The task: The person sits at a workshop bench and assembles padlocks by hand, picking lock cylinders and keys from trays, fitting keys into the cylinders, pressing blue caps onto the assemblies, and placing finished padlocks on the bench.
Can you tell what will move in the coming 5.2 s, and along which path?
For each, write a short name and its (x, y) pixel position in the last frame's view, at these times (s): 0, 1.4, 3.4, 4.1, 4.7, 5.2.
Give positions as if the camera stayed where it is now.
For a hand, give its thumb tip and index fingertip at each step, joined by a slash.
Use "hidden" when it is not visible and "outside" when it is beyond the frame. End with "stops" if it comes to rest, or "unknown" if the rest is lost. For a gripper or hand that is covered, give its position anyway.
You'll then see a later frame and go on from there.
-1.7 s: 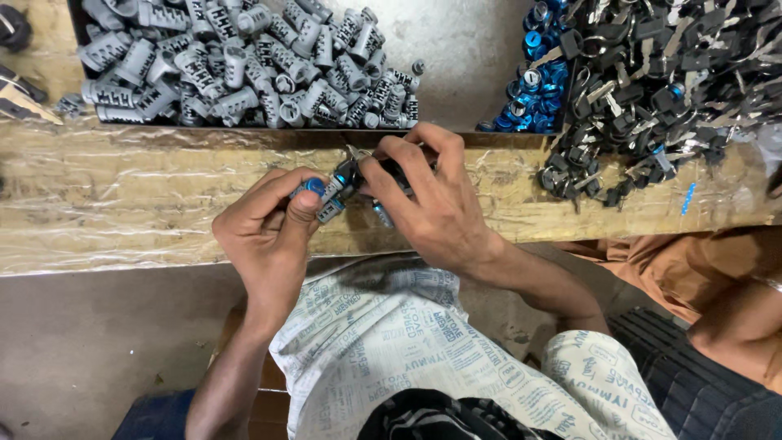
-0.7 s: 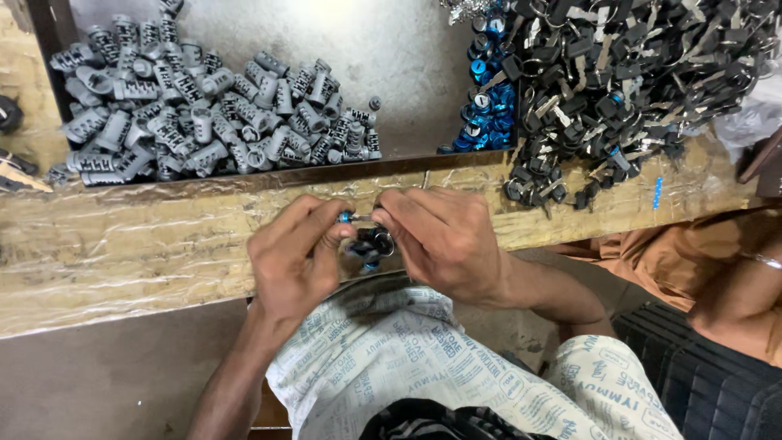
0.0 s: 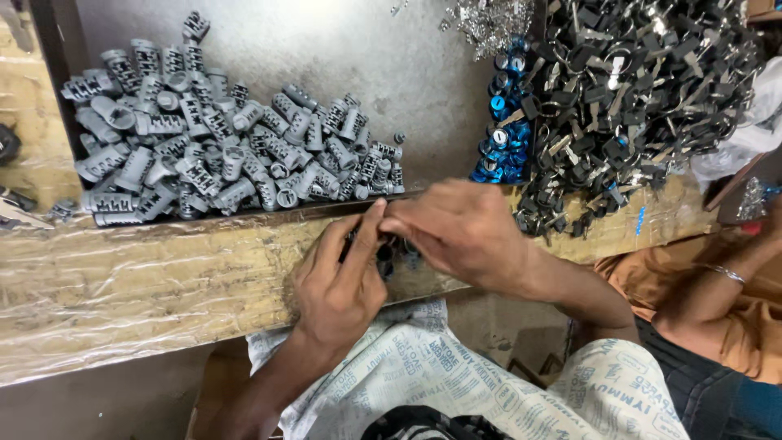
bunch of black-headed keys: (392, 251) (402, 237) stops
left hand: (364, 244)/(375, 213) (343, 243)/(340, 240) (355, 236)/(361, 241) (343, 237)/(348, 238) (374, 280)/(388, 277) (383, 292)/(392, 285)
right hand: (397, 207)/(396, 198) outside (355, 66)/(358, 58) outside (391, 284)/(406, 286) (392, 298)/(393, 290)

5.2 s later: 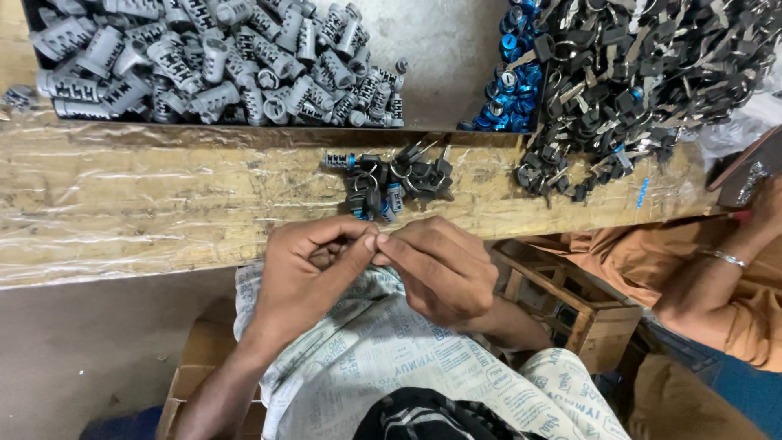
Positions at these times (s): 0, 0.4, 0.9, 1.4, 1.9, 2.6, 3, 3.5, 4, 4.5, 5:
grey lock cylinder: hidden hidden (397, 119) (460, 95) (419, 223) (416, 238) (411, 235) (394, 230) (377, 230) (308, 207) (309, 206)
small metal lock shutter: (375, 235) (347, 225) (360, 224) (362, 215) (420, 242) (410, 230) hidden hidden hidden hidden hidden
left hand: (373, 241)/(383, 235) (340, 222)/(351, 219) (350, 224)/(357, 225) (355, 216)/(366, 221) (407, 234)/(419, 245) (406, 235)/(400, 243) (399, 227)/(393, 233) (382, 225)/(370, 232) (381, 229)/(374, 216) (298, 202)/(294, 186) (298, 202)/(292, 186)
right hand: (383, 248)/(383, 235) (417, 124)/(423, 115) (406, 127)/(416, 107) (439, 92)/(463, 42) (431, 233)/(435, 208) (419, 248)/(430, 224) (411, 248)/(427, 222) (391, 245)/(412, 218) (375, 244)/(393, 229) (514, 36)/(523, 22) (462, 74)/(476, 29)

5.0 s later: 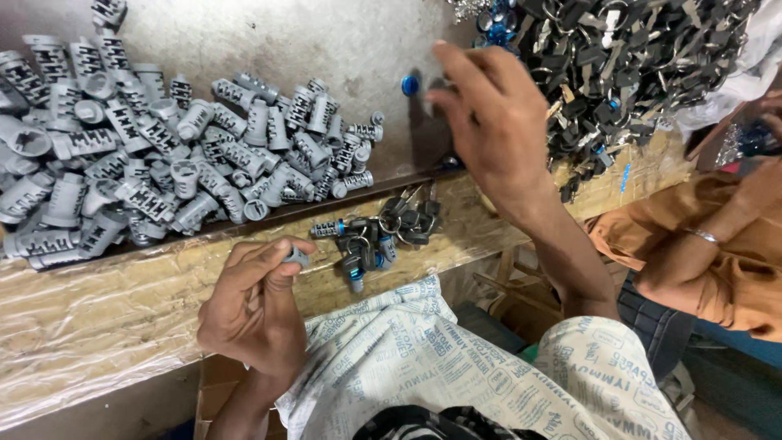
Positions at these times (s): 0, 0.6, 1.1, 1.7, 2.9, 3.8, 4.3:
bunch of black-headed keys: (387, 229) (387, 229) (387, 229) (348, 237) (364, 246) (377, 223) (377, 223)
grey lock cylinder: (297, 257) (335, 266) (390, 324) (308, 239) (340, 243) (321, 230) (321, 230)
blue cap: (411, 84) (418, 178) (385, 313) (307, 232) (340, 240) (336, 224) (336, 224)
left hand: (286, 254)/(277, 242) (321, 247)/(320, 242) (372, 312)/(369, 289) (306, 232)/(299, 219) (324, 241)/(334, 214) (298, 230)/(301, 218) (350, 268)/(363, 242)
right hand: (432, 93)/(441, 49) (418, 174)/(413, 172) (385, 348)/(381, 298) (382, 231)/(356, 204) (377, 225)/(364, 214) (373, 24)/(373, 26) (368, 253)/(372, 250)

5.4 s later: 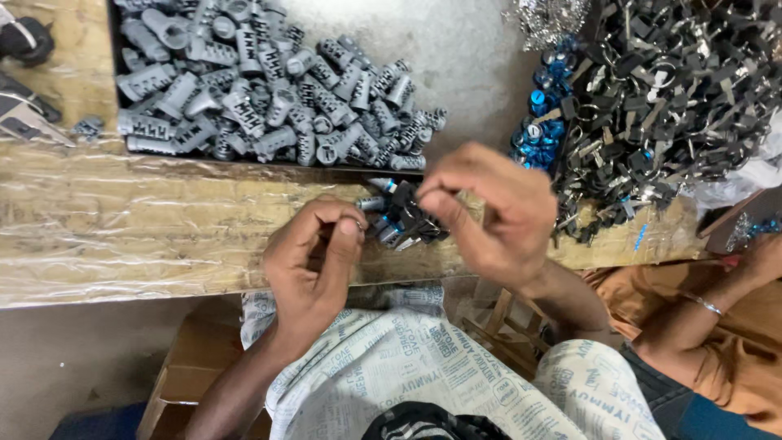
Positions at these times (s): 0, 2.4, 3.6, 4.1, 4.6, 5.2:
small metal lock shutter: (360, 225) (338, 203) (348, 207) (336, 199) (326, 194) hidden
left hand: (352, 221)/(359, 222) (334, 204)/(341, 207) (341, 205)/(346, 210) (326, 202)/(337, 204) (314, 197)/(326, 197) (321, 244)/(318, 248)
right hand: (423, 183)/(422, 180) (378, 2)/(384, 3) unknown

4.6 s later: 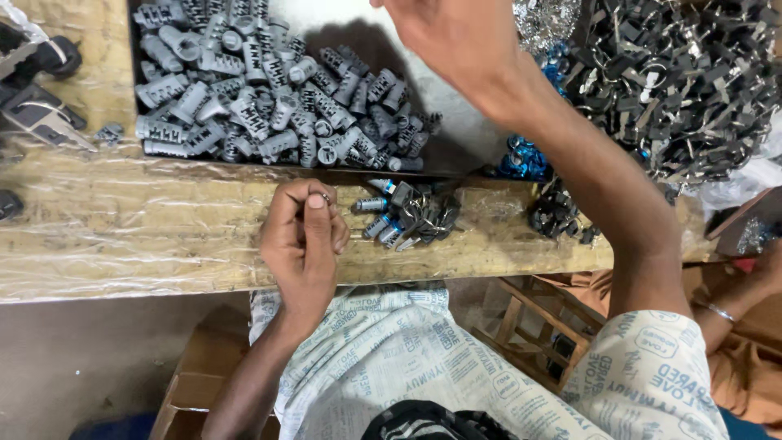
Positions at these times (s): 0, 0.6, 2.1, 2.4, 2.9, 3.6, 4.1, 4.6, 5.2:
grey lock cylinder: hidden hidden hidden hidden hidden hidden (428, 266) (400, 258) (397, 256)
small metal lock shutter: (328, 198) hidden (349, 249) (345, 245) (339, 238) (330, 229) (420, 265) (392, 251) hidden
left hand: (316, 200)/(328, 201) (323, 245)/(321, 250) (309, 241)/(316, 270) (319, 240)/(318, 262) (372, 274)/(377, 267) (322, 226)/(331, 229) (406, 257)/(416, 270) (387, 258)/(387, 260) (403, 269)/(392, 248)
right hand: (370, 31)/(369, 27) (374, 267)/(370, 252) (393, 279)/(413, 257) (373, 284)/(379, 260) (407, 286)/(408, 270) (484, 137)/(478, 102) (429, 264)/(435, 246) (403, 267)/(413, 247) (397, 265)/(409, 249)

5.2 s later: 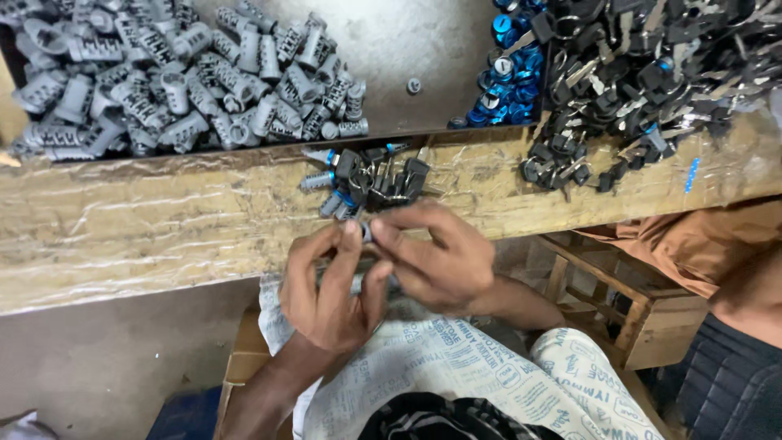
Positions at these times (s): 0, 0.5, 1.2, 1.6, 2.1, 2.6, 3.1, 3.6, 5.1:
grey lock cylinder: (364, 231) (283, 213) (290, 207) (304, 217) (377, 289) (387, 203) (346, 137) (356, 134) hidden
blue cap: hidden hidden (426, 17) (416, 67) (380, 281) (385, 200) (343, 133) (352, 133) hidden
left hand: (370, 245)/(354, 224) (280, 210)/(276, 204) (283, 203)/(276, 191) (302, 210)/(298, 200) (376, 274)/(368, 258) (379, 204)/(386, 191) (341, 143)/(343, 126) (362, 146)/(362, 121) (314, 150)/(320, 144)
right hand: (371, 240)/(376, 222) (478, 31)/(478, 26) (458, 8)/outside (415, 76)/(422, 78) (384, 291)/(382, 263) (435, 233)/(406, 207) (477, 171)/(431, 167) (412, 143)/(409, 116) outside

